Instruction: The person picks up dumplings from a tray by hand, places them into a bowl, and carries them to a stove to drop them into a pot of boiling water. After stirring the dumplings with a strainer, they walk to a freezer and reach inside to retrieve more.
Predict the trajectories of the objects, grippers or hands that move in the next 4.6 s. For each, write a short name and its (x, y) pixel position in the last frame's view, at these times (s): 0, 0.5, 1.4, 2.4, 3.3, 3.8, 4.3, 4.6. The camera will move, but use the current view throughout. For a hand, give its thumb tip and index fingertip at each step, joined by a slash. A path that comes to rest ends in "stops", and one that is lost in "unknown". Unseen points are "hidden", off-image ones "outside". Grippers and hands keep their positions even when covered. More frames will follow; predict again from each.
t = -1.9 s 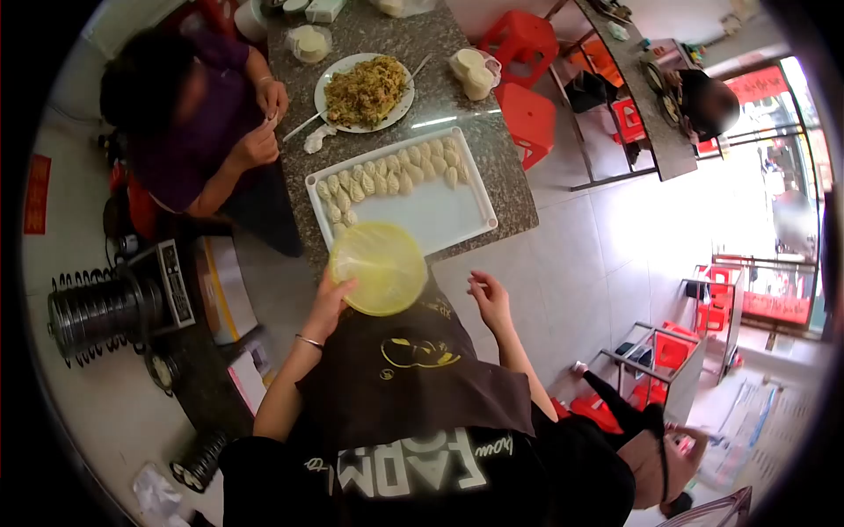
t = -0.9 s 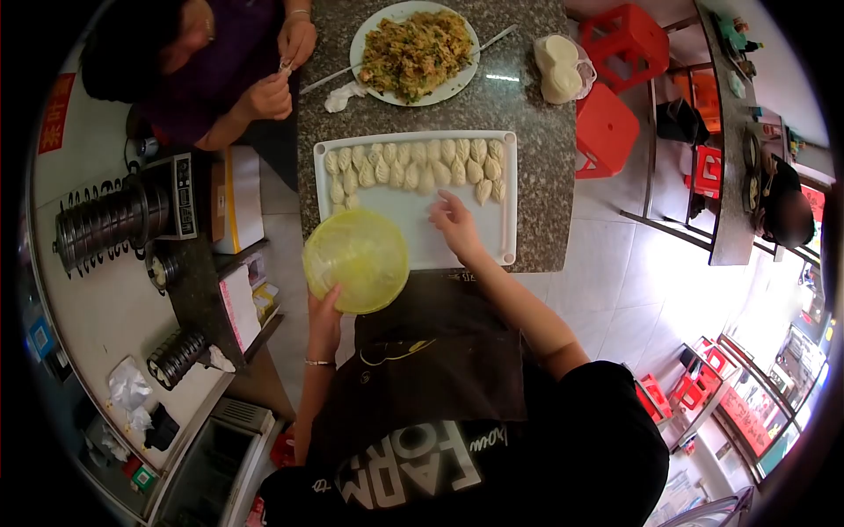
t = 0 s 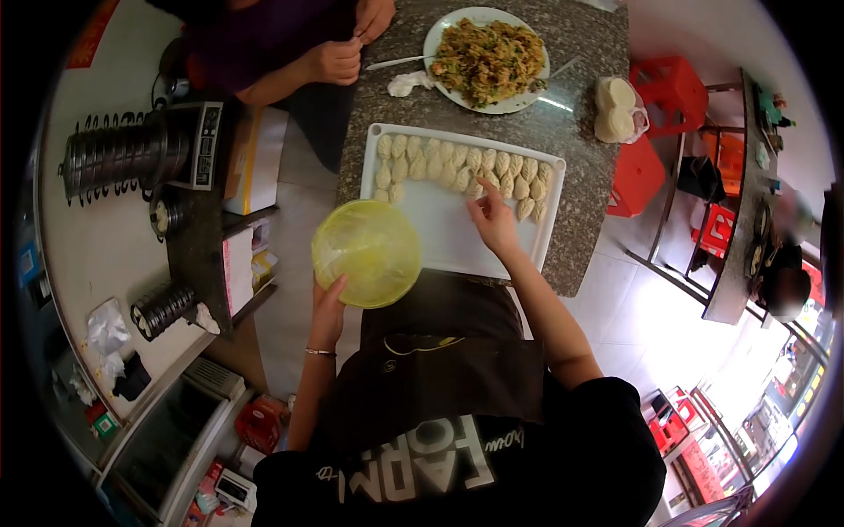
yellow plastic bowl: (367, 253) (350, 263) (361, 267) (381, 257) (417, 240) (429, 242) (423, 240) (417, 241)
pleated raw dumpling: (502, 163) (502, 163) (502, 163) (502, 162) (501, 173) (448, 222) (441, 219) (435, 220)
left hand: (341, 277)/(334, 258) (323, 287)/(324, 271) (324, 284)/(339, 272) (342, 274)/(349, 259) (386, 255)/(380, 233) (403, 258)/(395, 230) (390, 260)/(391, 240) (382, 263)/(386, 240)
right hand: (472, 205)/(479, 180) (474, 204)/(480, 181) (502, 220)/(508, 200) (498, 167)/(509, 161) (495, 182)/(504, 168) (456, 233)/(447, 219) (510, 174)/(503, 166) (512, 171)/(507, 162)

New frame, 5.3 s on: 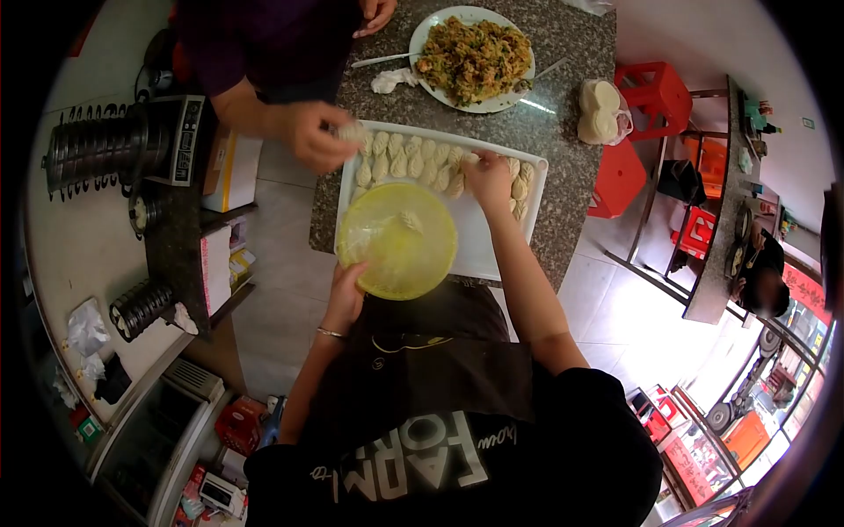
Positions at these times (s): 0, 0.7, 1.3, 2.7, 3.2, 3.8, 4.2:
yellow plastic bowl: (397, 241) (408, 244) (401, 239) (419, 241) (419, 242) (421, 243) (427, 244)
pleated raw dumpling: (471, 158) (482, 195) (487, 212) (413, 231) (433, 233) (441, 231) (428, 237)
left hand: (361, 263)/(364, 243) (370, 267)/(372, 244) (371, 264)/(369, 240) (392, 265)/(381, 232) (392, 268)/(383, 234) stops
right hand: (467, 163)/(481, 153) (497, 195)/(487, 185) (479, 222)/(485, 200) (409, 246)/(412, 220) (425, 247)/(429, 217) (437, 248)/(439, 218) (424, 248)/(425, 220)

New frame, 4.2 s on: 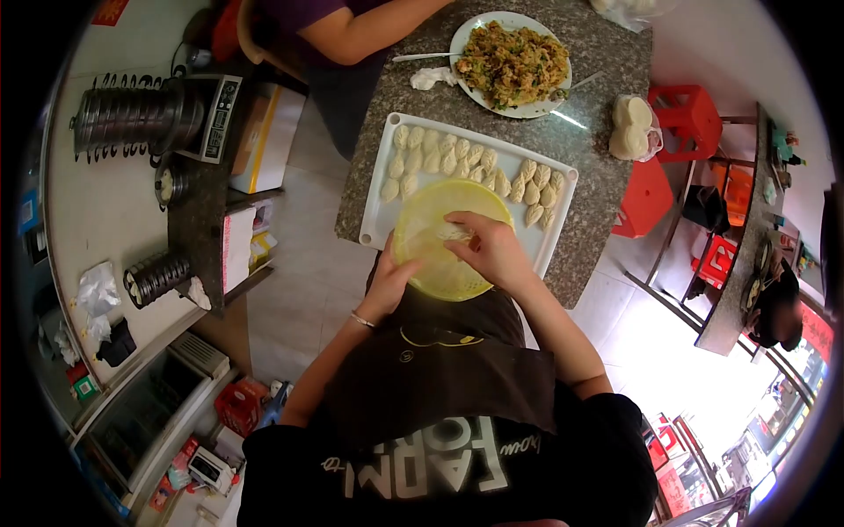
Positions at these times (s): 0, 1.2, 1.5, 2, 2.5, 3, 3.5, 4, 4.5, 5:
yellow plastic bowl: (454, 240) (447, 233) (450, 234) (454, 236) (437, 236) (435, 234) (433, 232) (435, 232) (435, 229) (440, 226)
pleated raw dumpling: (456, 232) (473, 232) (483, 231) (470, 240) (450, 238) (448, 235) (446, 235) (447, 234) (447, 232) (454, 229)
pleated raw dumpling: (527, 170) (527, 170) (527, 170) (527, 170) (527, 170) (527, 170) (527, 170) (527, 167) (518, 166) (510, 189)
left hand: (421, 262)/(417, 227) (418, 258)/(410, 223) (419, 258)/(412, 223) (420, 261)/(413, 226) (406, 262)/(403, 231) (404, 264)/(394, 228) (406, 261)/(396, 227) (407, 261)/(396, 228) (407, 258)/(398, 224) (412, 254)/(402, 220)
right hand: (451, 243)/(454, 215) (481, 246)/(470, 221) (494, 245)/(484, 214) (475, 262)/(458, 244) (520, 180)/(519, 169) (525, 165)/(526, 158) (529, 180)/(535, 165) (525, 168)/(537, 169) (518, 172)/(530, 164) (517, 196)/(517, 180)

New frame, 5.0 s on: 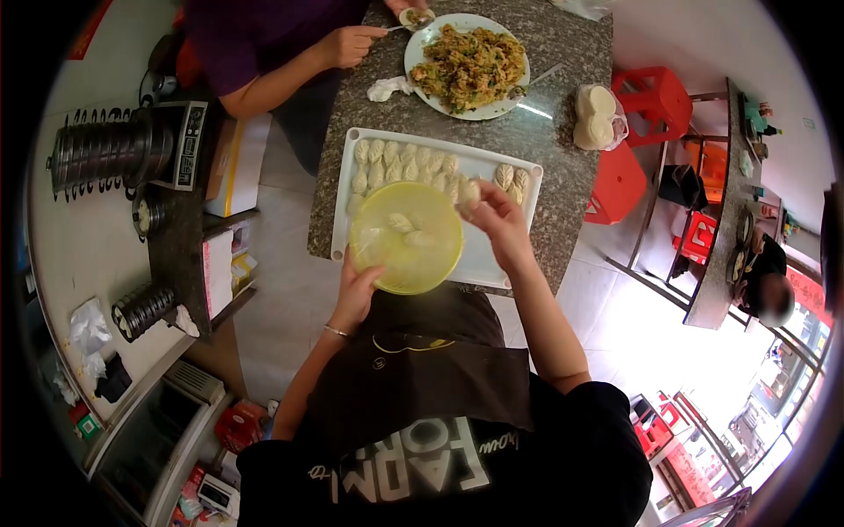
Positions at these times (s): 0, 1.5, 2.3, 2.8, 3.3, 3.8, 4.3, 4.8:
yellow plastic bowl: (406, 237) (405, 241) (405, 236) (409, 236) (408, 236) (401, 240) (383, 241) (367, 243)
pleated raw dumpling: (400, 223) (401, 228) (399, 224) (405, 223) (402, 224) (395, 226) (378, 230) (362, 233)
pleated raw dumpling: (421, 221) (421, 226) (419, 221) (424, 222) (422, 220) (418, 223) (400, 226) (382, 225)
pleated raw dumpling: (419, 238) (421, 243) (420, 238) (424, 238) (423, 239) (416, 240) (401, 242) (385, 242)
pleated raw dumpling: (470, 195) (400, 245) (400, 240) (405, 239) (402, 241) (396, 243) (380, 247) (362, 250)
pleated raw dumpling: (504, 175) (505, 175) (486, 182) (449, 229) (422, 264) (424, 262) (404, 260) (387, 260)
left hand: (381, 268)/(369, 235) (379, 275)/(370, 241) (379, 268)/(368, 236) (383, 269)/(373, 234) (382, 270)/(373, 237) (376, 274)/(367, 241) (362, 277)/(354, 245) (347, 280)/(341, 253)
right hand: (477, 201)/(477, 185) (501, 180)/(517, 173) (481, 192)/(492, 174) (442, 244)/(452, 207) (417, 276)/(420, 256) (425, 279)/(424, 256) (496, 251)/(496, 241) (480, 209)/(483, 195)

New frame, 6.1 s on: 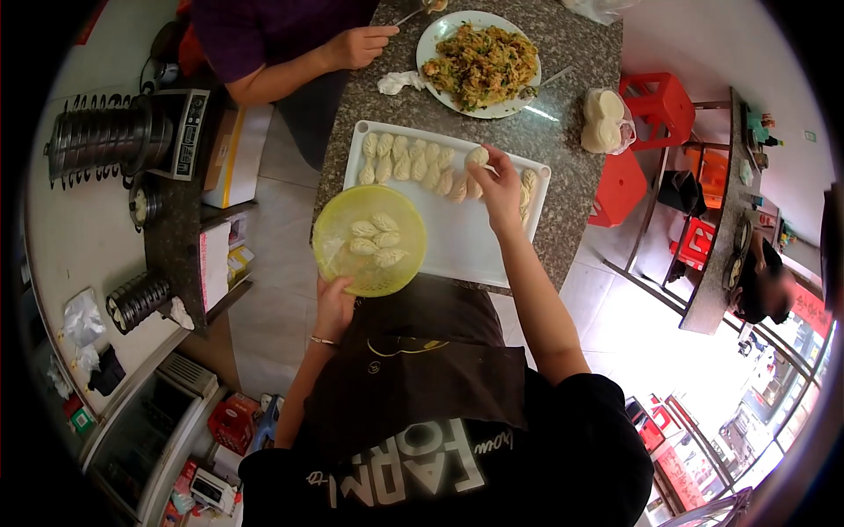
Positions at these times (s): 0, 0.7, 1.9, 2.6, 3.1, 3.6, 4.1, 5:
yellow plastic bowl: (369, 240) (393, 235) (351, 251) (323, 259) (347, 249) (387, 238) (381, 246) (367, 247)
pleated raw dumpling: (364, 229) (386, 222) (346, 240) (317, 252) (341, 239) (378, 240) (375, 234) (361, 235)
pleated raw dumpling: (384, 221) (407, 219) (365, 233) (333, 240) (362, 232) (378, 232) (396, 232) (382, 231)
pleated raw dumpling: (386, 238) (408, 236) (368, 249) (341, 255) (366, 247) (379, 247) (395, 247) (383, 246)
pleated raw dumpling: (363, 246) (382, 240) (345, 256) (321, 267) (341, 255) (356, 252) (372, 249) (359, 251)
pleated raw dumpling: (389, 257) (406, 254) (372, 264) (346, 270) (367, 264) (400, 255) (396, 264) (385, 263)
pleated raw dumpling: (476, 157) (453, 195) (347, 272) (325, 281) (345, 270) (378, 258) (373, 265) (361, 266)
pleated raw dumpling: (446, 158) (446, 158) (446, 158) (445, 158) (464, 163) (419, 208) (382, 219) (367, 219)
left hand: (349, 278)/(340, 249) (365, 270)/(353, 236) (336, 288)/(331, 269) (313, 299)/(309, 277) (335, 293)/(326, 267) (363, 272)/(348, 234) (357, 280)/(345, 246) unknown
right hand: (471, 166)/(480, 148) (453, 204)/(452, 184) (459, 177)/(462, 165) (443, 159)/(452, 151) (463, 157)/(468, 152) (417, 217)/(417, 200) (407, 202)/(404, 188) (427, 156)/(441, 152)

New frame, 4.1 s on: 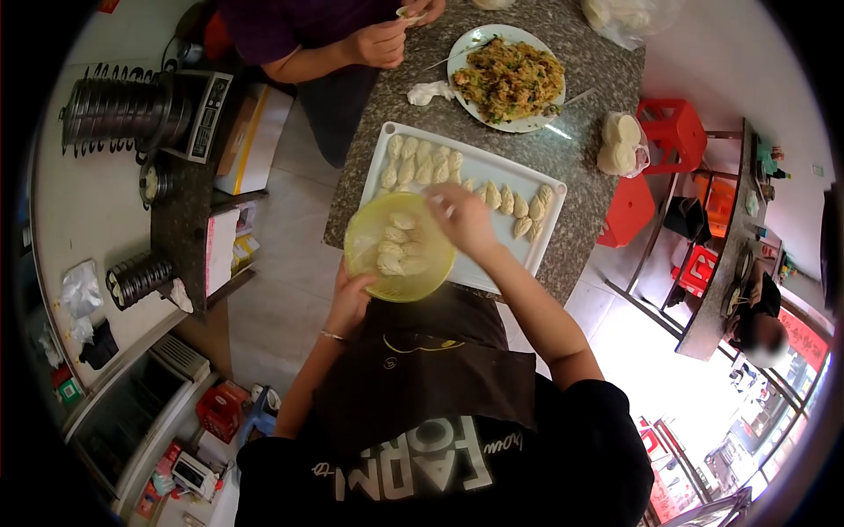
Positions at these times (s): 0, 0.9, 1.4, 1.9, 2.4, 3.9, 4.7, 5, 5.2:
yellow plastic bowl: (400, 246) (385, 246) (377, 246) (398, 247) (361, 258) (336, 259) (372, 253) (379, 257) (379, 257)
pleated raw dumpling: (394, 235) (380, 234) (373, 234) (390, 235) (357, 248) (331, 251) (367, 243) (374, 247) (375, 247)
pleated raw dumpling: (415, 235) (401, 232) (394, 231) hidden hidden (349, 243) (387, 239) (395, 243) (396, 243)
pleated raw dumpling: (413, 249) (401, 247) (394, 245) (385, 252) (377, 258) (353, 256) (387, 254) (395, 257) (394, 258)
pleated raw dumpling: (390, 249) (377, 250) (370, 250) (387, 251) (356, 262) (333, 265) (366, 259) stops
pleated raw dumpling: (413, 266) (401, 264) (395, 262) (409, 266) (379, 273) (356, 271) (387, 270) (395, 273) (393, 274)
pleated raw dumpling: (390, 265) (378, 265) (371, 264) (387, 265) (357, 277) (336, 279) (364, 273) (373, 276) (373, 276)
pleated raw dumpling: (402, 220) (386, 219) (378, 218) (398, 221) (360, 232) (329, 235) (369, 228) (380, 232) (379, 232)
pleated raw dumpling: (455, 161) (456, 160) (475, 171) (428, 224) (339, 250) (315, 257) (348, 244) (355, 248) (355, 248)
pleated raw dumpling: (400, 195) (400, 195) (400, 195) (400, 195) (400, 195) (400, 193) (420, 237) (410, 250) (411, 249)
right hand: (432, 206)/(430, 192) (451, 163)/(465, 161) (486, 170)/(483, 166) (416, 230)/(420, 212) (378, 247)/(381, 232) (397, 202)/(410, 191) (413, 246)/(410, 222) (413, 264)/(408, 240) (411, 255)/(410, 234)

